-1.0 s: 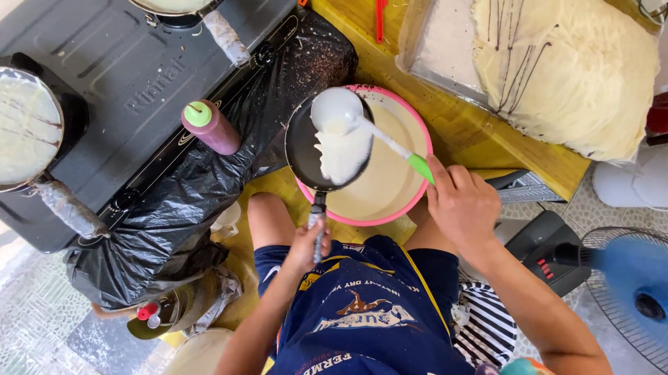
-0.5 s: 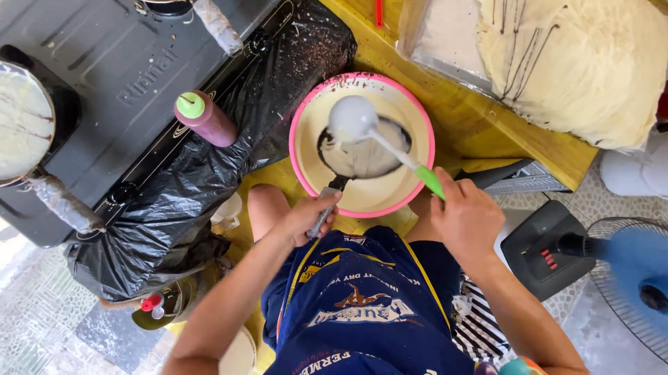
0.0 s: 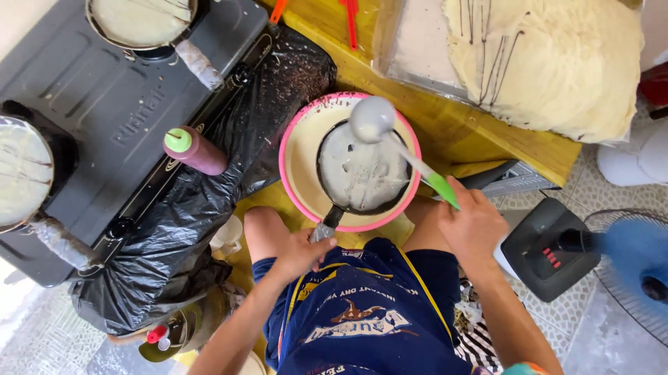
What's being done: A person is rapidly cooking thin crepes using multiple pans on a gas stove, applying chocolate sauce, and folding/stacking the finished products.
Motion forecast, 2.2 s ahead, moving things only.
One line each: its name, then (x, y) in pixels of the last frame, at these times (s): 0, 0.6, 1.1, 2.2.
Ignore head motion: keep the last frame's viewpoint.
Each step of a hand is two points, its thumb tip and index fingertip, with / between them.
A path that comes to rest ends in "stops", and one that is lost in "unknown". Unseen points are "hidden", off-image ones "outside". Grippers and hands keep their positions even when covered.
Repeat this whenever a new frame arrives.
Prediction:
small black frying pan with wrapped handle: (363, 168) (370, 162) (322, 162) (305, 163)
white ladle with green handle: (401, 149) (385, 175) (400, 160) (373, 199)
left hand: (336, 241)/(325, 249) (345, 245)/(338, 251) (298, 233)/(279, 237) (314, 236)/(308, 253)
right hand: (444, 203)/(451, 181) (448, 213)/(445, 197) (435, 196)/(438, 180) (319, 130)/(316, 124)

